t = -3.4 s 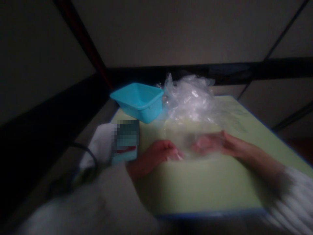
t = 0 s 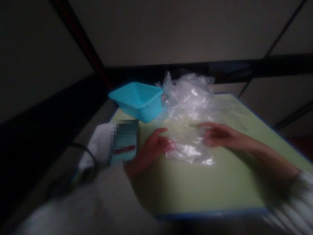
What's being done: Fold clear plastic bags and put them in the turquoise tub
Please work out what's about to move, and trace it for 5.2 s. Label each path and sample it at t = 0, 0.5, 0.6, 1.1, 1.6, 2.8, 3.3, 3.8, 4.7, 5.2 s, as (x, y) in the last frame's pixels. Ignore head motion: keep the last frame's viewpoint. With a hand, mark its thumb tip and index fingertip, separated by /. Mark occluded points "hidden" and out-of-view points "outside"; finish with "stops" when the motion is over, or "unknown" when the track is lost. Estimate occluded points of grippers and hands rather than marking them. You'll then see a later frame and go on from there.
clear plastic bag: (189, 145) (191, 145) (191, 146) (192, 146) (191, 146) (194, 147) (192, 146) (191, 145) (194, 140) (200, 156)
left hand: (173, 143)/(168, 130) (169, 151)/(171, 130) (168, 151)/(173, 131) (180, 165)/(187, 147) (185, 193)/(200, 165) (179, 177)/(184, 145) (176, 168)/(182, 150) (176, 165)/(181, 151) (173, 155)/(177, 149) (174, 146)/(170, 152)
right hand: (207, 145)/(197, 128) (208, 143)/(202, 135) (208, 144)/(202, 137) (207, 142)/(205, 137) (200, 146)/(201, 143) (215, 166)/(215, 153) (215, 168)/(221, 170) (214, 165)/(210, 166) (216, 136)/(218, 142) (209, 132)/(213, 133)

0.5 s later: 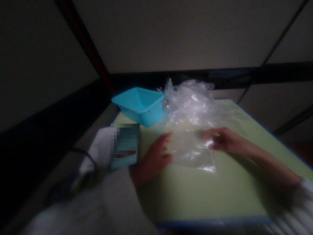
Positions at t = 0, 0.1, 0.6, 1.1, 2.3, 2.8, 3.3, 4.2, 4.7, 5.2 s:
clear plastic bag: (192, 150) (192, 151) (193, 151) (192, 151) (195, 152) (193, 151) (192, 150) (195, 145) (201, 162) (192, 155)
left hand: (170, 156)/(172, 135) (169, 156)/(174, 136) (181, 171)/(188, 152) (187, 200)/(202, 171) (180, 183)/(185, 150) (177, 174)/(183, 155) (177, 170)/(182, 156) (174, 160)/(178, 154) (175, 151)/(171, 157) (177, 154)/(170, 141)
right hand: (209, 148)/(203, 140) (209, 149)/(203, 142) (208, 147)/(206, 143) (201, 151)/(202, 148) (216, 172)/(216, 159) (216, 174)/(222, 176) (216, 171)/(211, 171) (217, 141)/(219, 148) (210, 138)/(214, 138) (205, 135)/(210, 137)

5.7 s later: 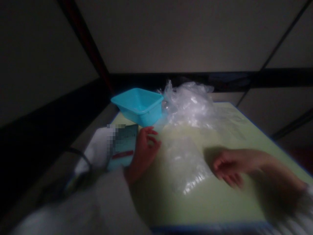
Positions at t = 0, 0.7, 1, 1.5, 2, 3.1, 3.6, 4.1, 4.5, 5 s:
left hand: (159, 141)/(154, 130) (166, 153)/(170, 143) (166, 153)/(169, 143) (184, 165)/(185, 144) (185, 172)/(180, 146) (179, 191)/(176, 146) (175, 192)/(173, 146) (172, 193)/(172, 146) (179, 190)/(176, 143) (182, 194)/(183, 154)
right hand: (216, 178)/(226, 181) (203, 170)/(190, 139) (202, 174)/(189, 142) (188, 176)/(183, 142) (189, 177)/(183, 142) unknown

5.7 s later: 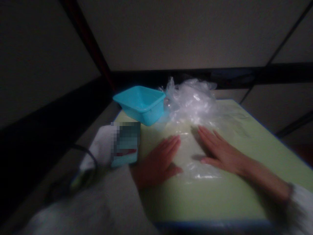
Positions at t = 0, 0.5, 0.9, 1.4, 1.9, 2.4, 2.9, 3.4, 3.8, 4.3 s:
left hand: (184, 171)/(183, 143) (182, 158)/(179, 138) (180, 158)/(178, 136) (192, 175)/(188, 144) (190, 176)/(187, 146) (180, 163)/(184, 143) (178, 163)/(183, 145) (173, 153)/(180, 153) (175, 148)/(177, 151) (171, 145)/(174, 149)
right hand: (201, 163)/(199, 131) (193, 165)/(190, 137) (200, 163)/(196, 134) (194, 170)/(190, 136) (214, 173)/(207, 135) (211, 169)/(202, 135) (212, 173)/(201, 137) (207, 150)/(201, 153) (206, 148)/(204, 151) (215, 160)/(216, 161)

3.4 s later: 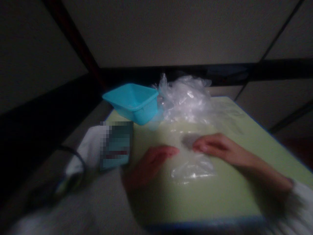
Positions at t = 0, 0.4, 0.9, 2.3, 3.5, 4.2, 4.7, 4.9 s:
left hand: (166, 154)/(174, 153) (168, 148)/(170, 151) (164, 145)/(167, 148) (167, 150)/(170, 154) (167, 150)/(170, 155) (167, 151)/(170, 155) (164, 146)/(168, 152) (162, 146)/(166, 151)
right hand: (200, 149)/(195, 152) (199, 146)/(198, 150) (208, 159)/(210, 159) (219, 172)/(225, 183) (215, 171)/(211, 171) (220, 171)/(208, 168) (212, 156)/(201, 154) (212, 156)/(201, 153)

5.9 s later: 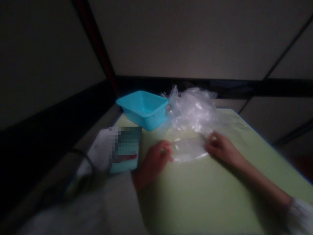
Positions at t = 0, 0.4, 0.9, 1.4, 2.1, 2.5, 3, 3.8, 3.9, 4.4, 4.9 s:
clear plastic bag: (189, 150) (189, 151) (190, 150) (188, 151) (189, 152) (185, 161) stops
left hand: (169, 153)/(171, 150) (169, 153)/(170, 150) (169, 153)/(170, 149) (168, 153)/(169, 149) (168, 160)/(172, 149) (160, 150)/(166, 144) (198, 207)/(204, 172) (197, 222)/(204, 178) (194, 202)/(198, 166) (185, 179)/(187, 154) (177, 177)/(177, 147)
right hand: (205, 146)/(210, 143) (206, 147)/(210, 148) (208, 149)/(210, 148) (208, 151)/(209, 148) (207, 148)/(200, 143) (205, 159)/(204, 159) (203, 162)/(209, 163) stops

